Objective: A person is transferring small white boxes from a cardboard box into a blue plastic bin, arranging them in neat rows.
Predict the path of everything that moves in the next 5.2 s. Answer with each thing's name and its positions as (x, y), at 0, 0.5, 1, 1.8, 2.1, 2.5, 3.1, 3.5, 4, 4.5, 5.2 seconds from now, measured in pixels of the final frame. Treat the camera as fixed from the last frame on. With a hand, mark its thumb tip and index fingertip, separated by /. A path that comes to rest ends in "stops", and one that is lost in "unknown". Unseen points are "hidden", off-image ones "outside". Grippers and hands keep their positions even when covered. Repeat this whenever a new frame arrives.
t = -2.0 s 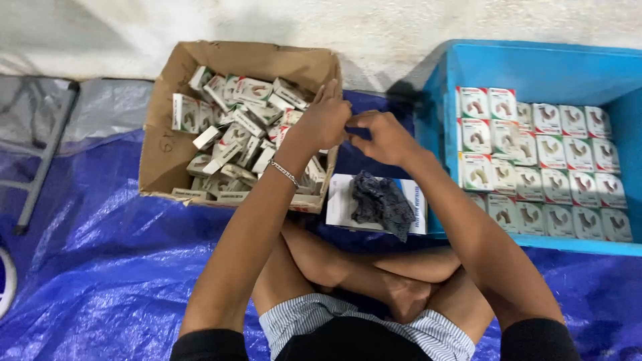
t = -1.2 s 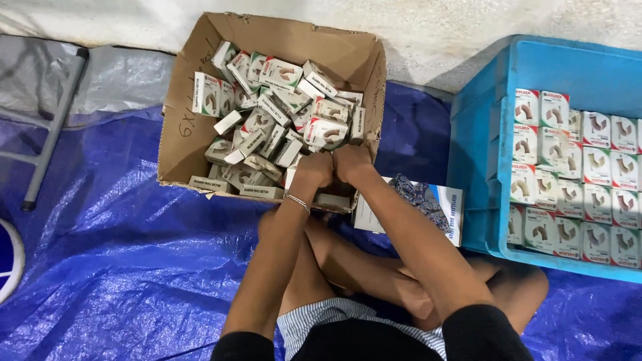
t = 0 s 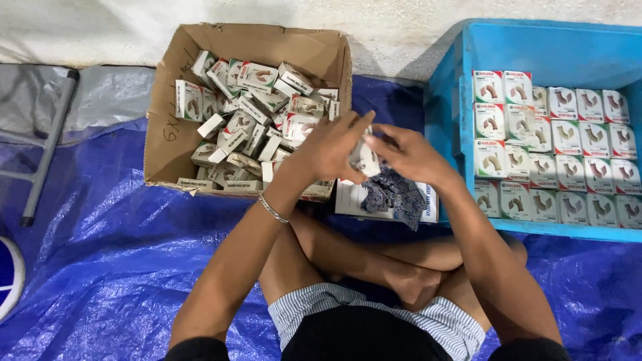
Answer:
small white box with red and green corners: (363, 156) (373, 185) (381, 185) (379, 189) (387, 193) stops
dark blue patterned cloth: (393, 196) (400, 184) (399, 187) (423, 175) (407, 185) (387, 191) (387, 196) (383, 195) (404, 183) (408, 185) (394, 187)
left hand: (365, 180)/(374, 115) (370, 200)/(383, 156) (375, 205)/(390, 151) (364, 211)/(369, 163) (374, 215)/(383, 171) (372, 215)/(379, 168) stops
right hand: (364, 138)/(367, 129) (396, 203)/(404, 166) (386, 200)/(392, 159) (413, 186)/(410, 166) (405, 186)/(399, 172) (384, 200)/(381, 182) (385, 213)/(382, 197) (379, 208)/(376, 191) (396, 187)/(399, 172) (401, 187)/(403, 176) (382, 189)/(387, 177)

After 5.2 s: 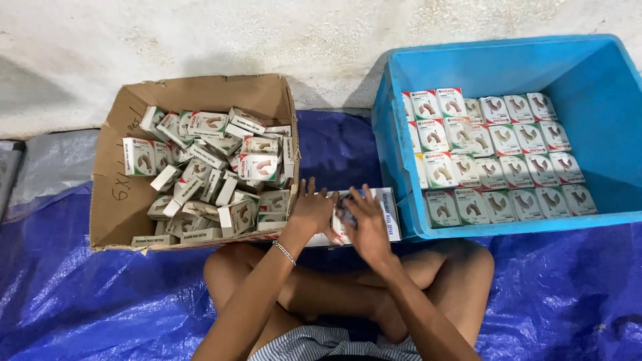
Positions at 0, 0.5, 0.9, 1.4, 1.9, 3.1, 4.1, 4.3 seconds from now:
dark blue patterned cloth: (350, 213) (351, 211) (361, 210) (364, 219) (353, 226) (363, 224) (346, 227) (364, 217)
right hand: (340, 217)/(342, 204) (344, 221)/(342, 204) (354, 213)/(354, 202) (358, 225)/(359, 214) (347, 240)/(344, 227) (352, 227)/(352, 220) (333, 229)/(333, 223) (353, 217)/(354, 210)

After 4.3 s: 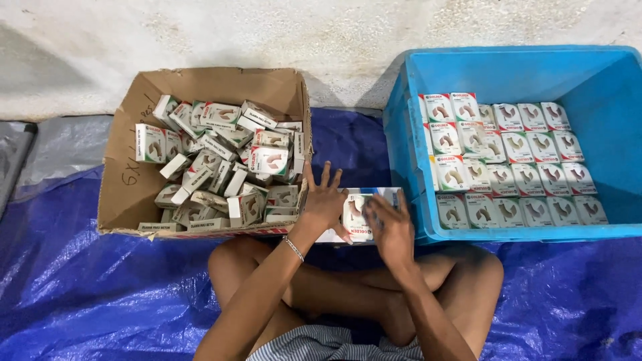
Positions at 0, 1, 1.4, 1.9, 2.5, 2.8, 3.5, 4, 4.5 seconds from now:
dark blue patterned cloth: (374, 215) (370, 213) (360, 223) (360, 218) (366, 218) (367, 198) (370, 196) (372, 231) (372, 211)
right hand: (363, 214)/(364, 207) (363, 214)/(364, 210) (347, 227)/(344, 224) (346, 218)/(346, 209) (370, 202)/(374, 200) (367, 183)/(379, 189) (366, 191)/(376, 192) (370, 224)/(379, 228) (367, 205)/(377, 207)

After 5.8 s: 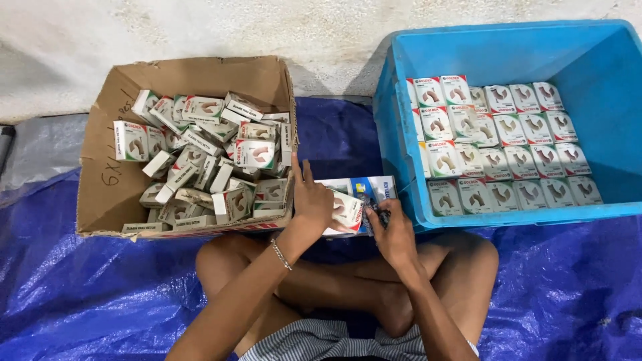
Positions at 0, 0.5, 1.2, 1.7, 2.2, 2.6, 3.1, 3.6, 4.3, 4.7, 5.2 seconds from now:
dark blue patterned cloth: (376, 218) (368, 191) (362, 197) (367, 221) (367, 190) (364, 201) (364, 191) (363, 238) (369, 205) (370, 229) (367, 197)
left hand: (339, 220)/(316, 210) (344, 220)/(327, 188) (342, 220)/(327, 188) (343, 222)/(321, 190) (340, 229)/(332, 177) (343, 229)/(331, 182) (344, 229)/(333, 183) (345, 229)/(331, 186) (346, 224)/(336, 193) stops
right hand: (369, 212)/(380, 208) (366, 181)/(370, 177) (354, 188)/(362, 187) (358, 208)/(367, 210) (359, 181)/(366, 178) (355, 188)/(360, 189) (354, 179)/(359, 181) (355, 220)/(361, 221) (363, 191)/(366, 194) (359, 210)/(364, 214) (357, 185)/(364, 188)

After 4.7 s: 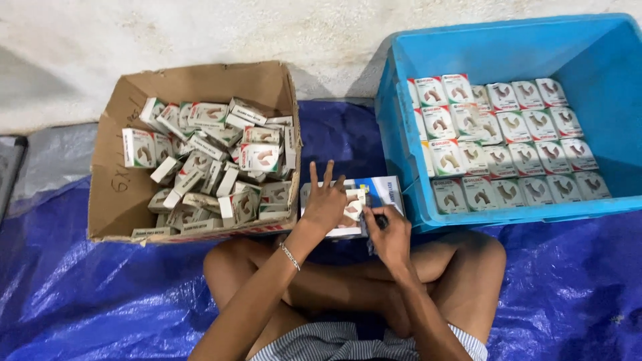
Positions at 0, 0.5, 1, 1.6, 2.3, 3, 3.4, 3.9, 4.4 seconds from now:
dark blue patterned cloth: (376, 229) (373, 196) (379, 234) (382, 235) (362, 193) (358, 198) (363, 208) (353, 225) (345, 215)
left hand: (352, 224)/(340, 192) (344, 227)/(342, 190) (347, 221)/(342, 187) (336, 183)/(329, 184) (343, 231)/(341, 185) stops
right hand: (365, 209)/(370, 214) (362, 185)/(370, 188) (367, 211)/(371, 216) (371, 211)/(374, 216) (354, 183)/(360, 180) (349, 195)/(349, 192) (353, 206)/(354, 205) (346, 227)/(342, 219) (338, 216)/(337, 209)

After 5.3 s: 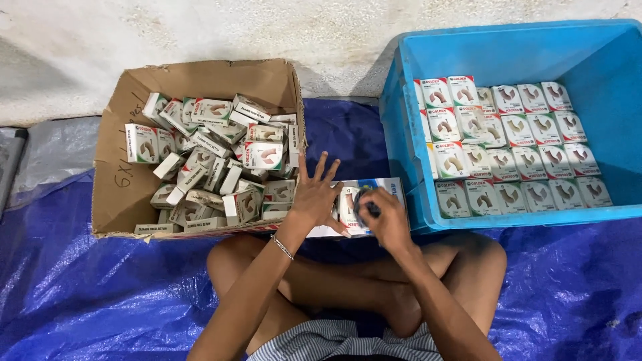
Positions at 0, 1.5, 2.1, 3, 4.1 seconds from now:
small white box with red and green corners: (354, 210) (354, 211) (353, 211) (350, 197) (351, 206)
dark blue patterned cloth: (367, 205) (368, 205) (368, 206) (387, 186) (371, 223)
left hand: (346, 233)/(342, 186) (347, 235)/(341, 187) (346, 238)/(342, 188) (346, 200)/(336, 175) (344, 219)/(336, 189)
right hand: (360, 209)/(359, 204) (359, 207)/(367, 204) (357, 220)/(364, 203) (398, 170)/(388, 158) (360, 227)/(365, 212)

